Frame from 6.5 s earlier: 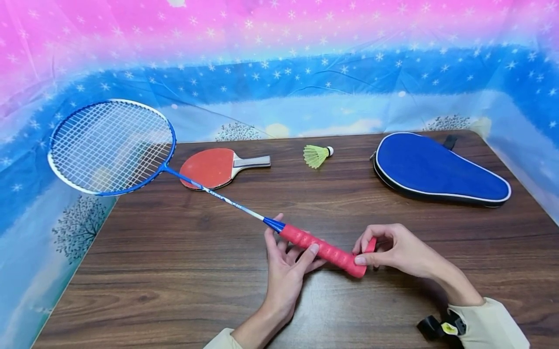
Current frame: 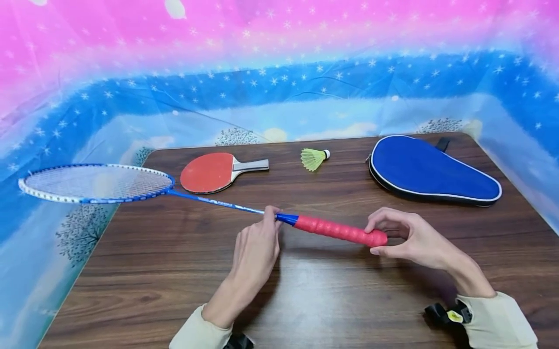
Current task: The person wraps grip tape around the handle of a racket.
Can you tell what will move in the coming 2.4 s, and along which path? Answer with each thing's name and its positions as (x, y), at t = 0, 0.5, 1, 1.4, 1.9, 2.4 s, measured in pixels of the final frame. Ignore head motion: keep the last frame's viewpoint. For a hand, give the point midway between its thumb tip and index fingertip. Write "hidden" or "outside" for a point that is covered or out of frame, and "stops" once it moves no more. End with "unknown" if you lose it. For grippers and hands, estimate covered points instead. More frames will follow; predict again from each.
blue and white badminton racket: (217, 203) (225, 244) (235, 253) stops
red grip tape: (342, 232) (352, 243) stops
left hand: (277, 216) (288, 244) (295, 245) stops
right hand: (361, 237) (371, 241) (374, 238) (374, 237) (373, 238) (369, 238)

